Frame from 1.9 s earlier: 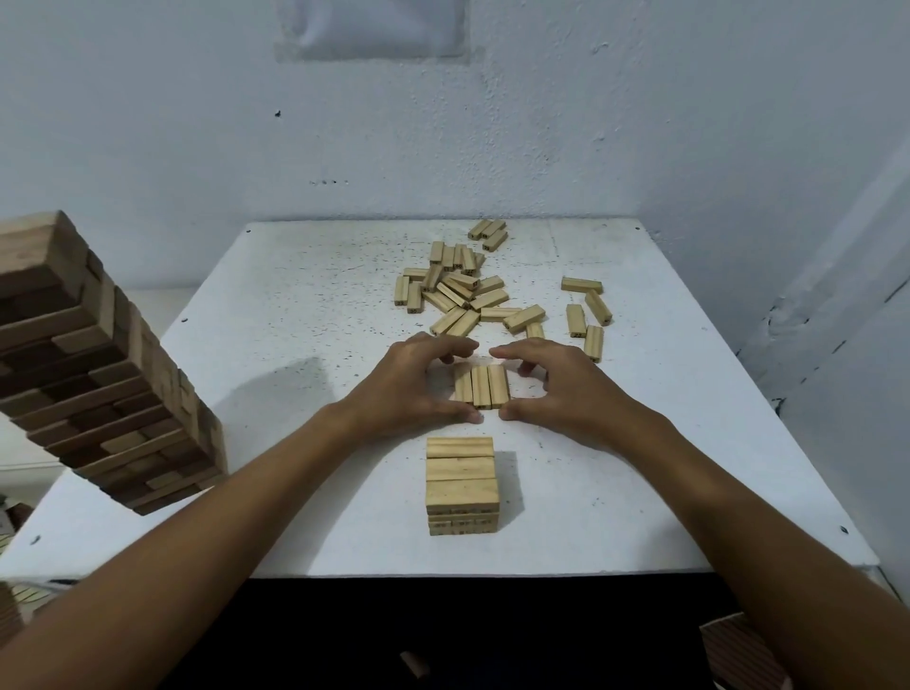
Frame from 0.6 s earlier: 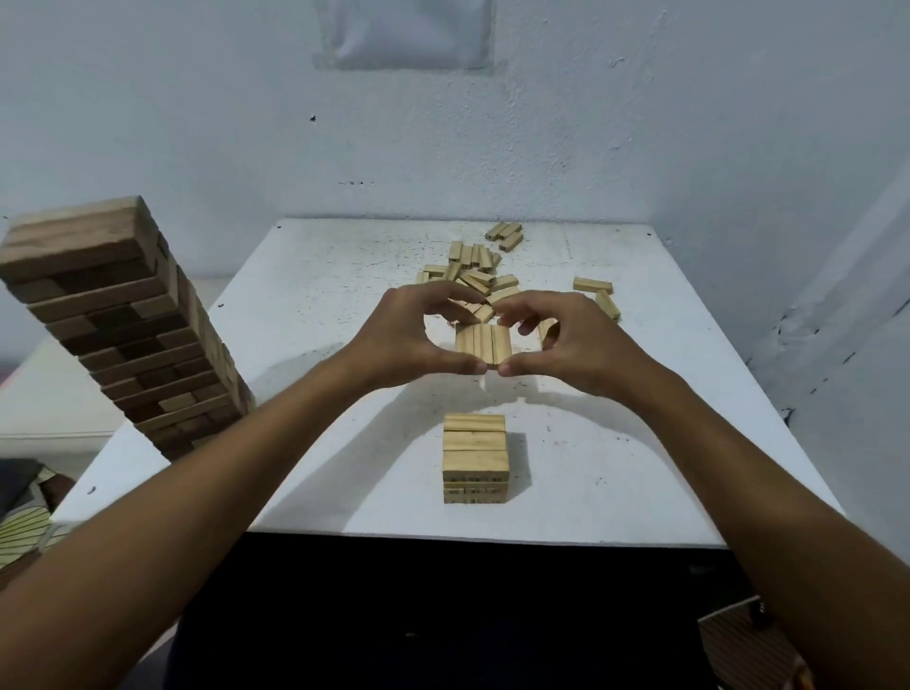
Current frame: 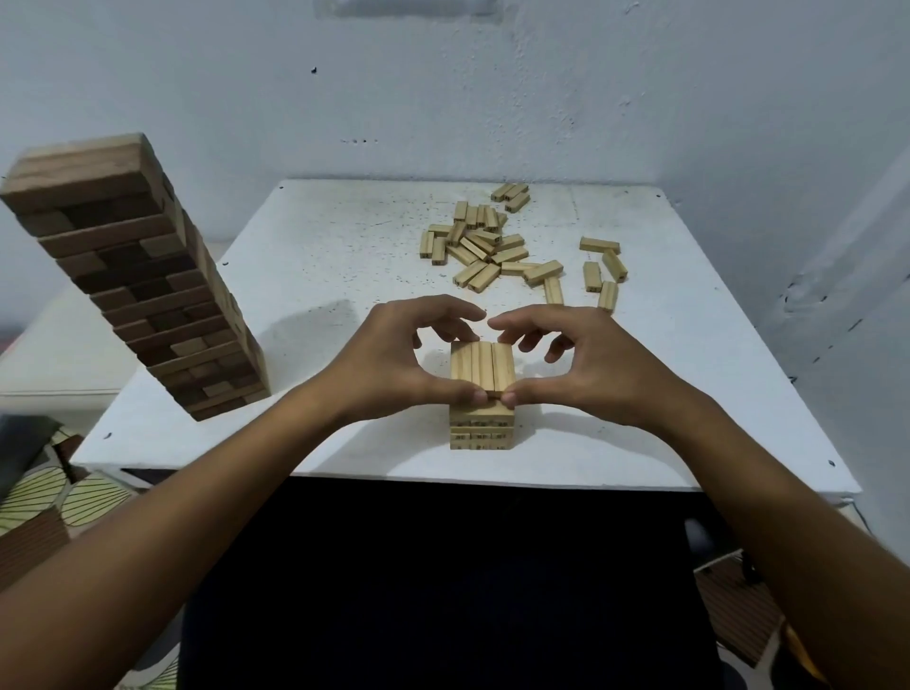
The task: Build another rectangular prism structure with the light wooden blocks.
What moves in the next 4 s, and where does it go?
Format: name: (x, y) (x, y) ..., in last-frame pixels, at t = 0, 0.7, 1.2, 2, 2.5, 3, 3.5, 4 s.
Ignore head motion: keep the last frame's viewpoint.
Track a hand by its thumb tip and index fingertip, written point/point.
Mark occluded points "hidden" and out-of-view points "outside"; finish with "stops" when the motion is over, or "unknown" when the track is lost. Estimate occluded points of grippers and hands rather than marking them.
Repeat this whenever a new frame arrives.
row of three light wooden blocks: (482, 367) (482, 382) (482, 383) (483, 382) (483, 382) (506, 376) (625, 364) (718, 371)
short stack of light wooden blocks: (482, 425) (482, 425) (482, 425) (483, 424) (484, 425) (500, 418) (602, 407) (684, 412)
left hand: (489, 396)/(489, 316) (485, 413)/(489, 336) (489, 413)/(488, 337) (471, 453)/(455, 318) (482, 449)/(458, 315) (498, 446)/(481, 312) (605, 431)/(607, 306) (684, 432)/(705, 314)
right hand: (501, 398)/(485, 323) (498, 411)/(486, 333) (498, 413)/(487, 336) (491, 455)/(529, 307) (488, 450)/(526, 306) (504, 442)/(547, 303) (613, 428)/(678, 304) (698, 436)/(787, 319)

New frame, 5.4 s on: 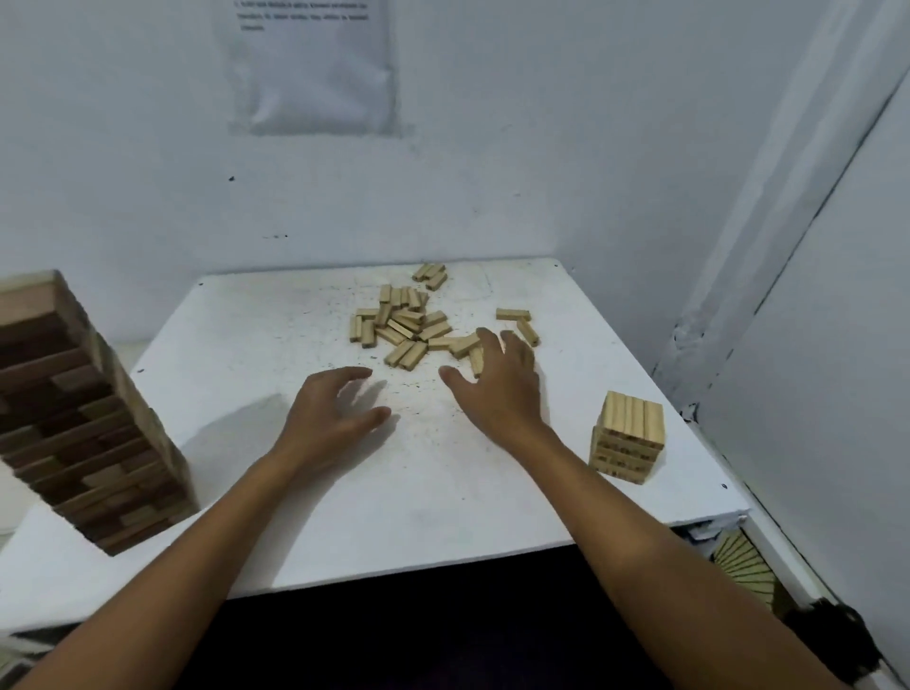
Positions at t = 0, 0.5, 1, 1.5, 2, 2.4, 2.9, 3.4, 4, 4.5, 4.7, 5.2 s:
pile of loose light wooden blocks: (407, 327) (397, 317) (405, 321) (403, 309) (398, 359) (405, 382) (406, 386) (386, 395) (393, 398) (371, 393) stops
row of three light wooden blocks: hidden hidden hidden hidden hidden hidden hidden hidden hidden (428, 453) (428, 465) (413, 500)
left hand: (392, 409)/(374, 373) (396, 358)/(387, 331) (443, 361)/(411, 307) (410, 310)/(386, 285) (372, 290)/(370, 290) (381, 326)/(380, 334) (379, 348)/(369, 339) (340, 323)/(341, 316) (365, 394)/(362, 383) (405, 460)/(407, 455) (400, 470)/(401, 468) (402, 509)/(392, 475)
right hand: (444, 366)/(480, 328) (411, 335)/(429, 323) (481, 320)/(490, 291) (422, 272)/(425, 255) (385, 329)/(377, 307) (426, 323)/(414, 320) (382, 313)/(382, 302) (368, 338)/(364, 341) (411, 366)/(405, 345) (450, 457)/(434, 424) (453, 482)/(443, 462) (428, 498)/(421, 462)

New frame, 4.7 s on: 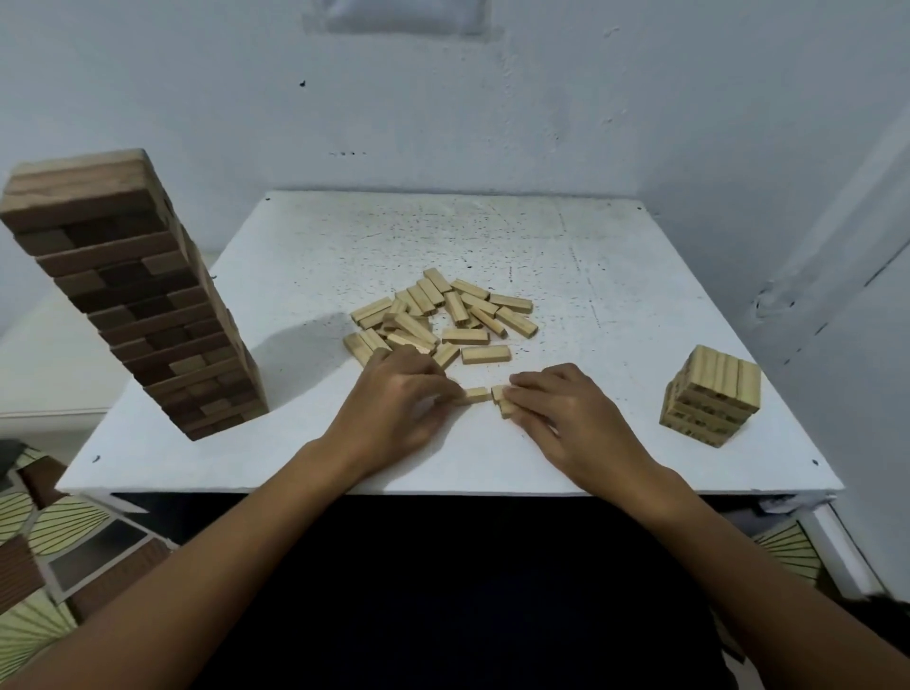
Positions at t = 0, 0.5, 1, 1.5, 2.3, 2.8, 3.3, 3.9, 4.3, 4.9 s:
row of three light wooden blocks: (493, 397) (478, 428) (479, 430) (481, 429) (477, 425) (475, 426) (475, 423) (475, 424) (481, 417) (668, 328)
left hand: (462, 400)/(462, 398) (465, 436)/(454, 403) (489, 460)/(475, 406) (487, 457)/(471, 424) (435, 367)/(450, 338) (419, 375)/(435, 334) (464, 443)/(460, 371) (461, 446)/(452, 370) (469, 446)/(460, 364) (642, 353)/(641, 274)
right hand: (513, 419)/(504, 398) (489, 430)/(484, 394) (480, 456)/(473, 396) (507, 429)/(492, 413) (556, 353)/(537, 322) (525, 363)/(519, 323) (489, 420)/(489, 353) (493, 449)/(488, 349) (498, 446)/(492, 347) (682, 363)/(701, 264)

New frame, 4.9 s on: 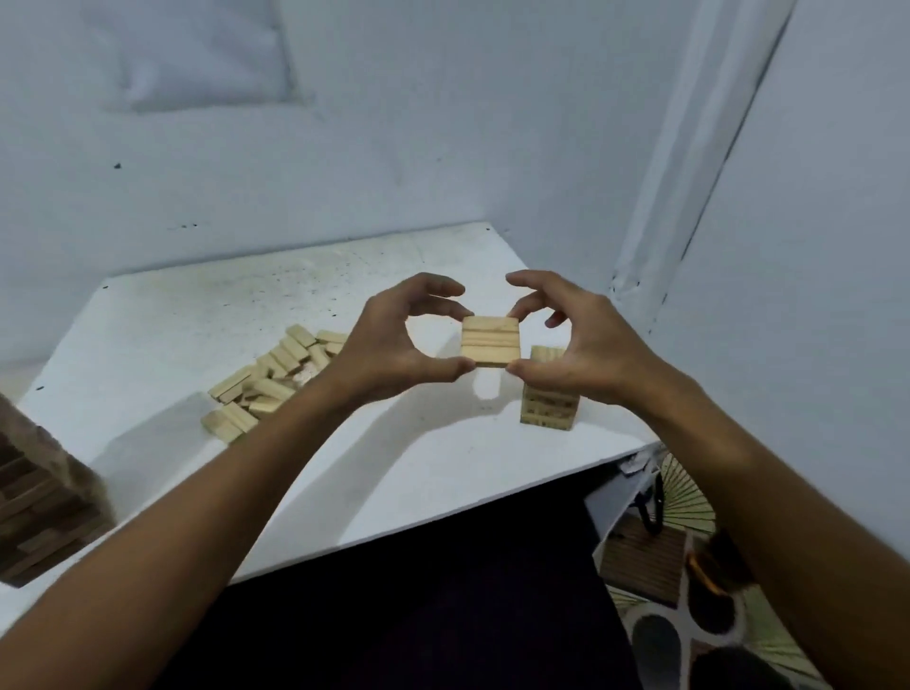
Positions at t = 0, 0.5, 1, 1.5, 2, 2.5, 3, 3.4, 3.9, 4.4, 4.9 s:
row of three light wooden blocks: (491, 340) (559, 356) stops
row of three light wooden blocks: hidden hidden hidden hidden hidden hidden (346, 426) (346, 446) (329, 471) (324, 470) (323, 476)
left hand: (474, 367)/(460, 297) (541, 379)/(536, 325) (542, 384)/(538, 335) (527, 380)/(521, 328) (355, 408)/(339, 368) (307, 438)/(314, 396) (324, 444)/(323, 446) (317, 465)/(310, 457) (295, 472)/(315, 454) (319, 503)/(316, 428) (332, 502)/(323, 428)
right hand: (510, 367)/(504, 280) (577, 381)/(578, 304) (574, 385)/(580, 303) (562, 370)/(568, 287) (385, 405)/(377, 355) (333, 415)/(332, 365) (374, 437)/(361, 417) (375, 466)/(359, 452) (361, 459)/(340, 449) (339, 487)/(320, 419) (345, 491)/(314, 416)

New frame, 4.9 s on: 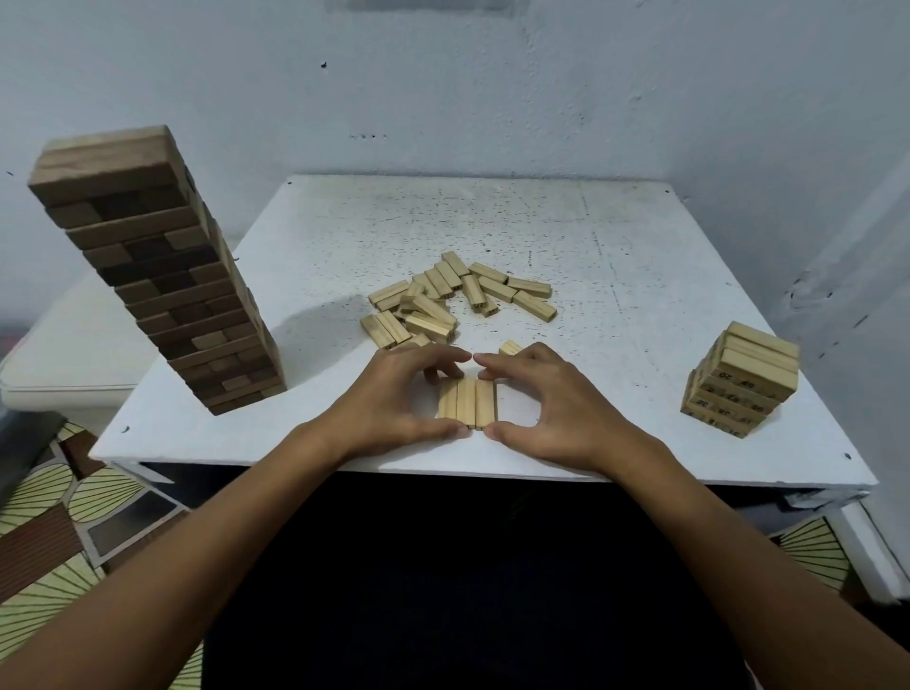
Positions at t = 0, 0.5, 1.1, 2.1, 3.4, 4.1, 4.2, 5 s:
row of three light wooden blocks: (466, 403) (467, 402) (470, 395) (781, 330) (763, 348) stops
left hand: (475, 430)/(473, 358) (464, 432)/(464, 352) (472, 423)/(464, 334) (784, 352)/(790, 259) (722, 385)/(756, 290) (741, 380)/(763, 291) (748, 375)/(763, 291) (736, 369)/(754, 300)
right hand: (483, 424)/(468, 343) (483, 428)/(473, 342) (485, 420)/(471, 340) (781, 362)/(802, 272) (770, 391)/(827, 282) (764, 391)/(830, 280) (769, 387)/(837, 280) (774, 383)/(834, 283)

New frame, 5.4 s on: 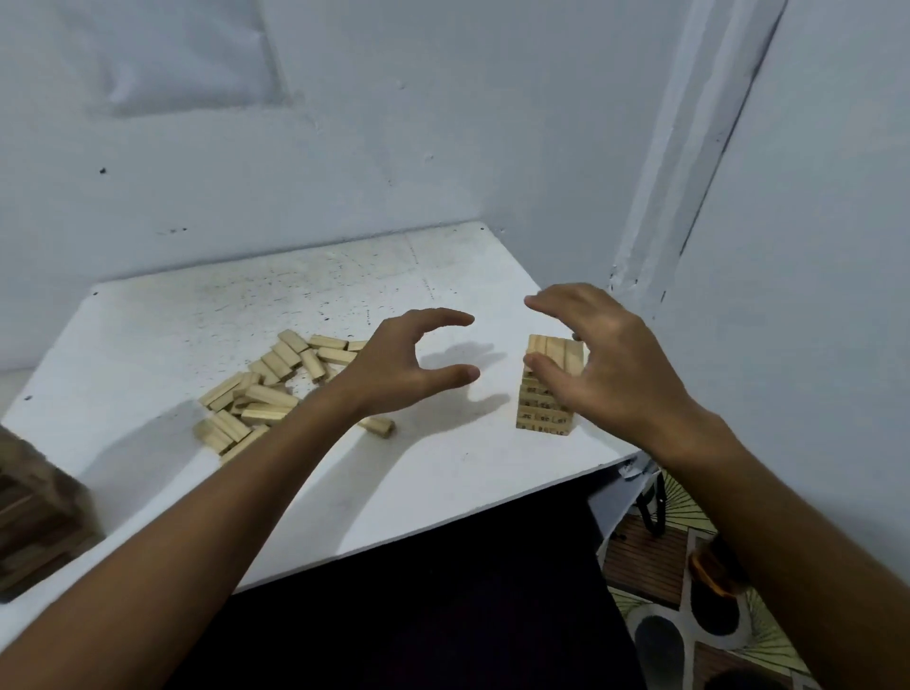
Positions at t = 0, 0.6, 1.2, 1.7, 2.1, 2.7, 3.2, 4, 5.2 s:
light wooden block: hidden (279, 417) (283, 436) (320, 464) (326, 468) (316, 452) (321, 461) (331, 456) (335, 450)
light wooden block: (375, 424) (375, 424) (361, 424) (364, 454) (359, 435) (349, 418) (343, 460) (344, 458) (339, 465)
light wooden block: hidden (364, 365) (347, 395) (345, 427) (351, 408) (361, 430) (369, 449) (360, 462) (350, 481)
left hand: (477, 367)/(473, 320) (289, 448)/(283, 417) (281, 449)/(279, 446) (319, 478)/(315, 460) (327, 487)/(329, 469) (313, 472)/(319, 454) (333, 487)/(327, 463) (339, 481)/(343, 454) (250, 428)/(283, 379)
right hand: (528, 355)/(526, 300) (354, 432)/(358, 370) (354, 442)/(350, 418) (351, 459)/(333, 422) (352, 443)/(353, 431) (326, 446)/(336, 387) (358, 482)/(333, 410) (355, 492)/(351, 459) (369, 385)/(375, 356)

